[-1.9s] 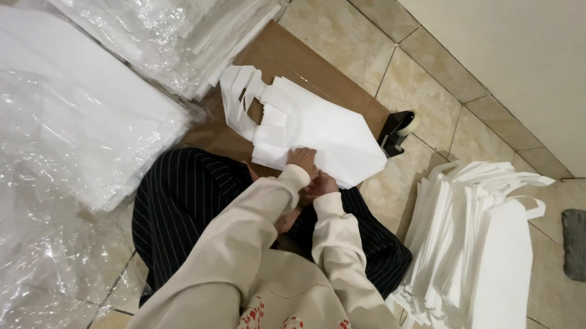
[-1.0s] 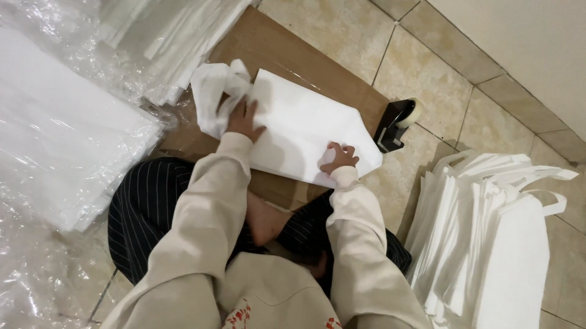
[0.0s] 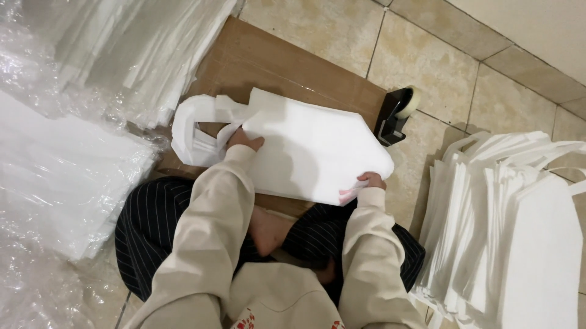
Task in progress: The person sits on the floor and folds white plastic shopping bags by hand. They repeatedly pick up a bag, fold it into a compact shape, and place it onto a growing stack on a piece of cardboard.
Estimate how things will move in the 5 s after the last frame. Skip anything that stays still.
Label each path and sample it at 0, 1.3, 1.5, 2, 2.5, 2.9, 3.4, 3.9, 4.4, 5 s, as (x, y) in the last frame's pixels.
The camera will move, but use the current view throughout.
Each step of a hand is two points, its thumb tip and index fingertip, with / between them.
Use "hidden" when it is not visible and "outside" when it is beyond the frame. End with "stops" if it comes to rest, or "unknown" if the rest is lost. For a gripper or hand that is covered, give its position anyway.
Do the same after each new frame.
stack of white bags: (307, 149) (318, 137) (304, 147) (300, 150) (313, 149) (306, 151) (307, 152) (308, 153) (285, 156) (285, 156)
white shopping bag: (545, 256) (545, 256) (545, 256) (545, 256) (545, 256) (545, 256) (545, 256) (545, 256) (559, 280) (547, 287)
left hand: (262, 140)/(242, 130) (261, 144)/(245, 121) (262, 141)/(243, 120) (234, 113)/(233, 102) (301, 126)/(297, 100) (275, 135)/(262, 111) (273, 130)/(263, 110) (311, 149)/(306, 130) (476, 322)/(526, 322) (486, 319)/(489, 316)
right hand: (359, 180)/(366, 180) (363, 185)/(364, 186) (353, 187)/(357, 183) (358, 191)/(378, 191) (336, 152)/(353, 134) (331, 157)/(350, 136) (356, 157)/(364, 149) (399, 188)/(404, 181) outside outside

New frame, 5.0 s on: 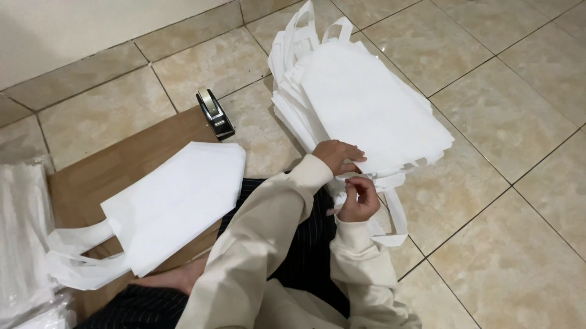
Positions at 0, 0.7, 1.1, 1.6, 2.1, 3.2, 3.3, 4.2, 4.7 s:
stack of white bags: (169, 203) (169, 203) (169, 203) (169, 203) (173, 214) (175, 195) (171, 195) (149, 187) (152, 194)
white shopping bag: (371, 105) (361, 122) (199, 113) (183, 190) (175, 188) hidden hidden hidden hidden
left hand: (359, 165)/(362, 160) (295, 119)/(301, 115) (134, 195)/(126, 197) (142, 235)/(142, 255) (180, 205)/(164, 197) (138, 218)/(118, 229) (132, 216)/(111, 230) (126, 219)/(121, 232) (124, 225)/(120, 233)
right hand: (350, 183)/(349, 182) (326, 159)/(328, 153) (217, 163)/(217, 158) (207, 194)/(212, 197) (216, 209)/(225, 208) (219, 159)/(235, 143) (221, 160)/(237, 144) (230, 154)/(228, 137) (223, 158)/(230, 154)

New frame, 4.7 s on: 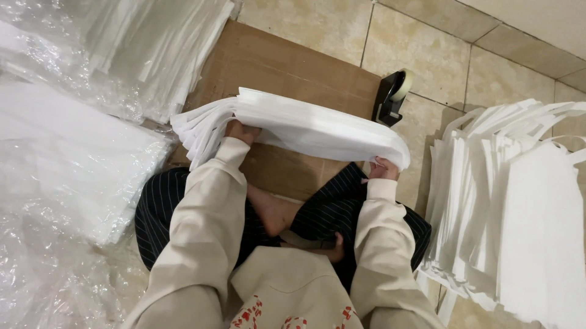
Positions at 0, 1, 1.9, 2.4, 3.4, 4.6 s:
stack of white bags: (307, 125) (302, 136) (301, 139) (277, 135) stops
white shopping bag: (545, 233) (545, 233) (545, 233) (545, 233) (556, 300) (329, 125)
left hand: (258, 123)/(247, 125) (256, 125)/(249, 110) (285, 133)/(281, 111) (453, 231)/(483, 214) (561, 277)/(571, 280) (285, 160)/(275, 150)
right hand: (381, 150)/(384, 151) (363, 157)/(392, 148) (331, 142)/(346, 125) (535, 245)/(559, 246) (502, 276)/(520, 273) (337, 158)/(331, 160)

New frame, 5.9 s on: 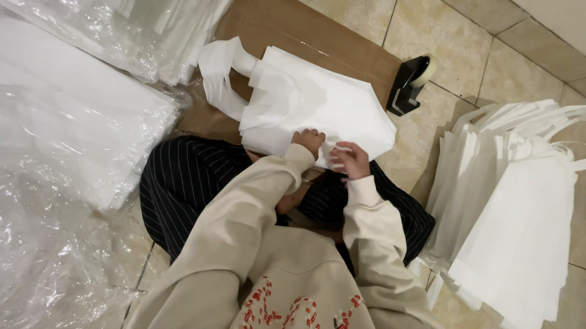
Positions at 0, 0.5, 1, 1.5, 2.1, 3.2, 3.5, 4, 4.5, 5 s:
stack of white bags: (307, 111) (312, 116) (308, 115) (310, 117) (318, 113) (315, 89) (312, 89) (308, 94) (312, 94) (299, 114)
left hand: (314, 150)/(321, 140) (298, 113)/(296, 87) (241, 75)/(242, 72) (276, 95)/(249, 85) (276, 95)/(250, 87) (272, 85)/(266, 69) (268, 81)/(267, 67) (262, 84)/(261, 73) (260, 82)/(254, 78) (254, 102)/(244, 89)
right hand: (333, 150)/(337, 143) (327, 153)/(338, 119) (327, 152)/(340, 118) (370, 136)/(396, 130) (387, 145)/(397, 138) (390, 132)/(405, 128) (397, 133)/(412, 129) (387, 139)/(401, 135) (392, 140)/(403, 135) (372, 147)/(377, 144)

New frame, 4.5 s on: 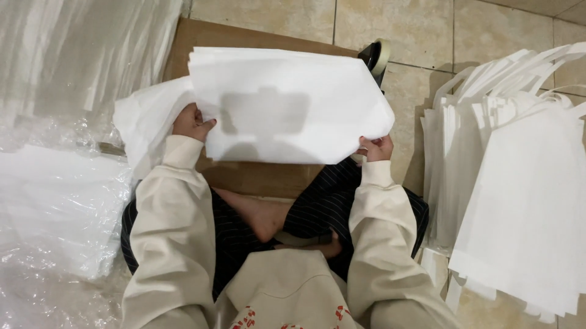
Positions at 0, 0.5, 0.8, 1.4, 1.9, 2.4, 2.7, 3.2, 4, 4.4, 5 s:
stack of white bags: (279, 108) (276, 129) stops
left hand: (211, 118)/(205, 116) (219, 135)/(207, 125) (261, 145)/(258, 130) (333, 179)/(337, 153) (311, 137)/(307, 141) (294, 142)/(291, 143) (308, 146)/(314, 141) (334, 161)/(315, 144) (311, 147)/(315, 136) (315, 147)/(325, 138) (322, 155)/(323, 137)
right hand: (361, 137)/(371, 129) (347, 147)/(354, 142) (347, 149)/(354, 145) (358, 152)/(361, 148) (357, 150)/(359, 148) (345, 153)/(351, 153) (343, 151)/(344, 151) (337, 160)/(335, 145) (349, 152)/(355, 150) (342, 152)/(346, 152) (337, 168)/(330, 145)

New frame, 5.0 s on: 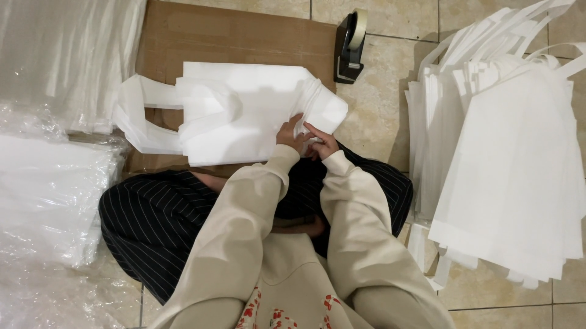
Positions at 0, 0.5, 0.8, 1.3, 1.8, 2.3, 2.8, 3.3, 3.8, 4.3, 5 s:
left hand: (300, 134)/(299, 116) (299, 141)/(320, 127) (304, 131)/(308, 117) (314, 142)/(308, 116) (301, 143)/(320, 126) (301, 135)/(310, 118) (305, 134)/(315, 124) (304, 137)/(304, 134) (306, 139)/(301, 135) stops
right hand: (314, 146)/(305, 123) (328, 133)/(334, 130) (322, 134)/(325, 138) (318, 138)/(312, 128) (330, 134)/(334, 131) (321, 135)/(327, 135) (311, 136)/(324, 116) (320, 126)/(320, 137) (317, 129)/(324, 132) (315, 130)/(321, 130) (315, 131)/(319, 129)

